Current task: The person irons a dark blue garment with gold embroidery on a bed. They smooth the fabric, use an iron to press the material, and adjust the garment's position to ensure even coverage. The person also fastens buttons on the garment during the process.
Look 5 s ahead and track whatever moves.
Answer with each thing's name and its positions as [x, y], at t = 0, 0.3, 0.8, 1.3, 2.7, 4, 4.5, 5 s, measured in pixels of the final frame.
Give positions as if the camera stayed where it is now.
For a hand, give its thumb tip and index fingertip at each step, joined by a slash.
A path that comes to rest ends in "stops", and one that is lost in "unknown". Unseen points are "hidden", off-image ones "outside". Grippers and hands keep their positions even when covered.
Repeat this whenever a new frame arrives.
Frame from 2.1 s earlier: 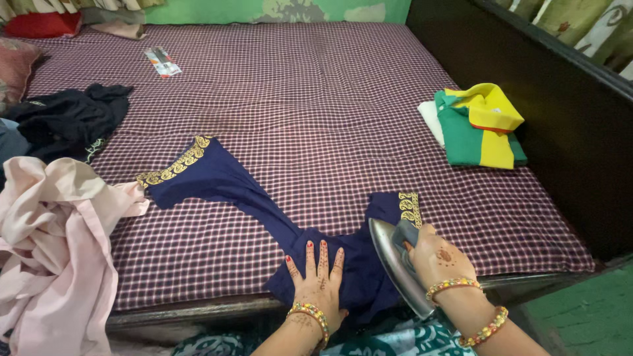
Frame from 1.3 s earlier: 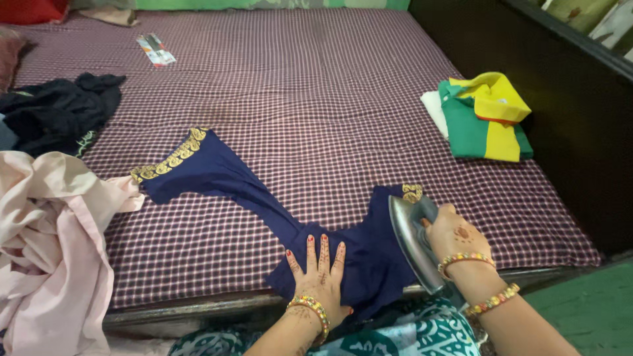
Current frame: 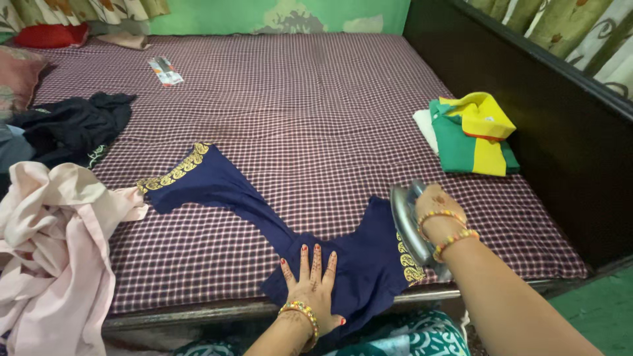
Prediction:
dark blue blouse with gold embroidery: [287, 240] [287, 240] [287, 240] [287, 240] [287, 240] [300, 250] [307, 251] [317, 249]
grey clothes iron: [412, 223] [442, 262] [486, 258] [539, 171] [540, 186] [536, 220] stops
left hand: [343, 323]/[329, 254] [343, 323]/[330, 254] [343, 325]/[331, 253] [348, 319]/[331, 251] [349, 321]/[330, 251] [286, 266]/[275, 245] [290, 269]/[282, 265] [298, 245]/[291, 230]
right hand: [428, 196]/[434, 203] [443, 217]/[457, 223] [463, 218]/[485, 221] [515, 170]/[528, 173] [503, 207]/[525, 184] [409, 254]/[417, 239] [429, 241]/[423, 233] [430, 240]/[421, 211]

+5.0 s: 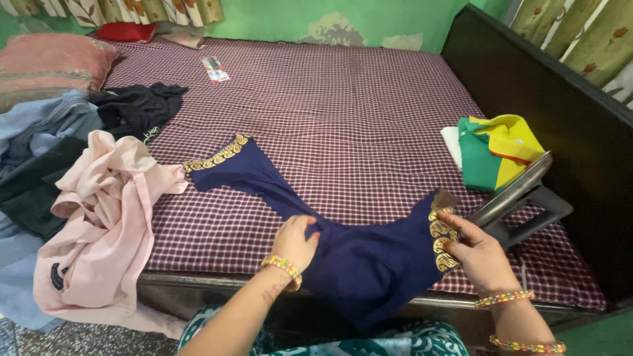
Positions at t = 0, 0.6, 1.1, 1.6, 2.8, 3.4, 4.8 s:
dark blue blouse with gold embroidery: [334, 240] [319, 238] [313, 227] [351, 248] [335, 119] [291, 210] [392, 213]
left hand: [317, 234]/[312, 220] [399, 216]/[401, 213] [417, 243]/[426, 225] [385, 217]/[367, 226] [233, 102]/[230, 99] [358, 213]/[351, 208] [377, 231]/[372, 222]
right hand: [443, 244]/[438, 217] [442, 241]/[434, 231] [427, 247]/[435, 176] [482, 234]/[478, 204] [462, 126]/[472, 106] [421, 122]/[429, 130] [513, 177]/[497, 150]

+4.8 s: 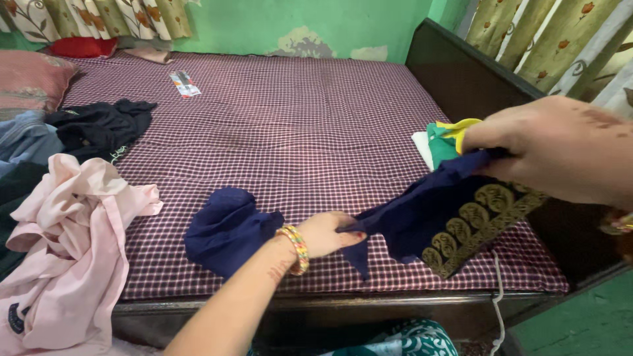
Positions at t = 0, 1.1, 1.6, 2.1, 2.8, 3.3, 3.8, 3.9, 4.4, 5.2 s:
dark blue blouse with gold embroidery: [376, 220] [303, 225] [307, 227] [318, 221] [316, 228] [303, 221] stops
left hand: [361, 237]/[356, 229] [286, 266]/[298, 250] [304, 262]/[303, 251] [316, 228]/[310, 211] [313, 219]/[302, 203] [347, 248]/[350, 234] [346, 246]/[346, 234] [347, 248]/[346, 233] [350, 254]/[345, 231] [353, 262]/[346, 231]
right hand: [485, 178]/[469, 153] [432, 276]/[413, 258] [435, 270]/[423, 265] [388, 245]/[382, 229] [382, 253]/[392, 228] [402, 278]/[402, 268] [416, 294]/[414, 285] [418, 294]/[416, 285] [405, 284]/[420, 282] [412, 304]/[406, 284]

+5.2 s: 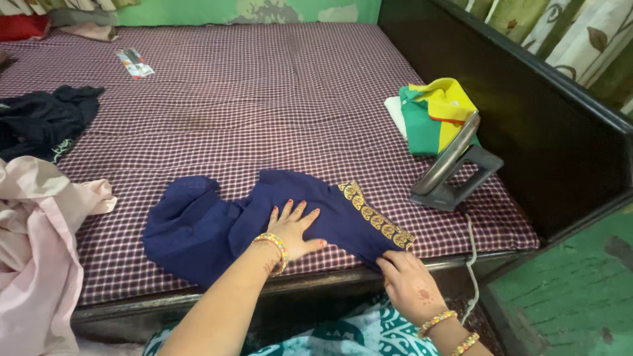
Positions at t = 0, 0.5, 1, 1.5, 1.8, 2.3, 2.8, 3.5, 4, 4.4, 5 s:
dark blue blouse with gold embroidery: [269, 208] [266, 200] [277, 197] [265, 194] [266, 198] [246, 206] stops
grey clothes iron: [455, 167] [455, 167] [455, 167] [455, 167] [455, 167] [455, 167] [433, 162] [329, 217] [339, 222] [323, 217] [321, 228]
left hand: [325, 242]/[317, 210] [300, 243]/[307, 211] [270, 224]/[291, 198] [236, 217]/[259, 187] [243, 211]/[254, 185] [287, 239]/[284, 213] [280, 238]/[264, 211] [278, 238]/[256, 211] [278, 238]/[256, 211] [276, 238]/[256, 211] [268, 234]/[255, 210]
right hand: [386, 278]/[379, 259] [372, 202]/[371, 194] [353, 179]/[352, 168] [325, 231]/[327, 207] [337, 259]/[335, 232] [461, 195]/[487, 190] [441, 157]/[451, 150] [329, 201]/[334, 190] [338, 209]/[343, 202] [320, 204]/[325, 197] [314, 209]/[322, 200]

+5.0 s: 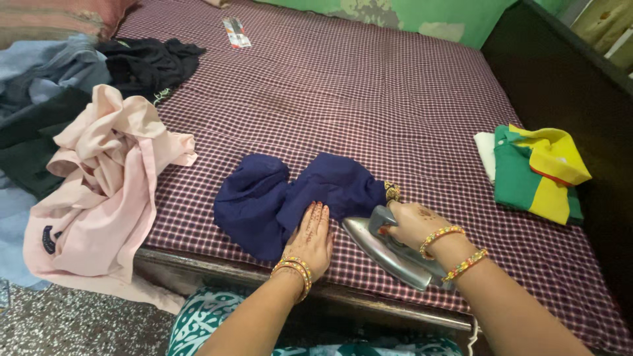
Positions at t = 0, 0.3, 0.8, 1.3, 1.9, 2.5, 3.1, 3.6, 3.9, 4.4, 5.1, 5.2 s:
dark blue blouse with gold embroidery: [303, 198] [303, 198] [303, 198] [303, 198] [303, 198] [303, 198] [317, 196] [324, 199] [338, 220] [335, 221] [328, 222] [328, 222]
grey clothes iron: [390, 249] [403, 284] [452, 300] [404, 263] [405, 275] [414, 295] [494, 317] [527, 315] [548, 307] [481, 300] [411, 263] [405, 257]
left hand: [329, 235]/[322, 207] [327, 239]/[331, 211] [328, 246]/[329, 220] [330, 239]/[328, 216] [331, 239]/[327, 216] [329, 238]/[327, 215] [399, 277]/[402, 250] [427, 276]/[430, 268] [469, 322]/[468, 310] [384, 274]/[390, 260] [367, 293]/[375, 263] [367, 290]/[373, 260]
right hand: [387, 228]/[395, 220] [402, 264]/[414, 253] [445, 277]/[451, 268] [402, 241]/[405, 233] [405, 254]/[412, 241] [413, 269]/[422, 253] [496, 290]/[519, 286] [538, 290]/[560, 301] [563, 286]/[593, 300] [485, 279]/[493, 274] [412, 243]/[423, 235] [408, 238]/[418, 229]

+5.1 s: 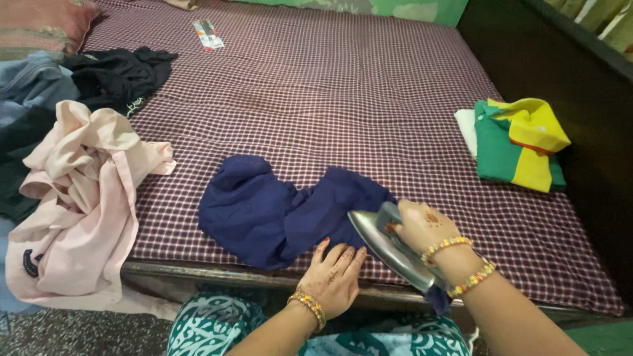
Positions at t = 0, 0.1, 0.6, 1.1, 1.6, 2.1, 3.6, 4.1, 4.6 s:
grey clothes iron: [396, 245] [390, 240] [403, 241] [417, 245] [420, 226] [445, 275] [379, 257] [353, 218] [381, 232]
left hand: [355, 280]/[360, 250] [355, 278]/[358, 247] [355, 281]/[359, 250] [355, 279]/[358, 250] [354, 280]/[357, 252] [343, 254]/[347, 236] [291, 204]/[282, 201] [291, 205]/[284, 204] [292, 204]/[286, 204]
right hand: [394, 226]/[405, 216] [390, 221]/[400, 211] [406, 220]/[419, 217] [420, 221]/[433, 219] [429, 201]/[441, 202] [450, 255]/[465, 254] [385, 241]/[392, 229] [353, 198]/[369, 195] [386, 210]/[400, 210]

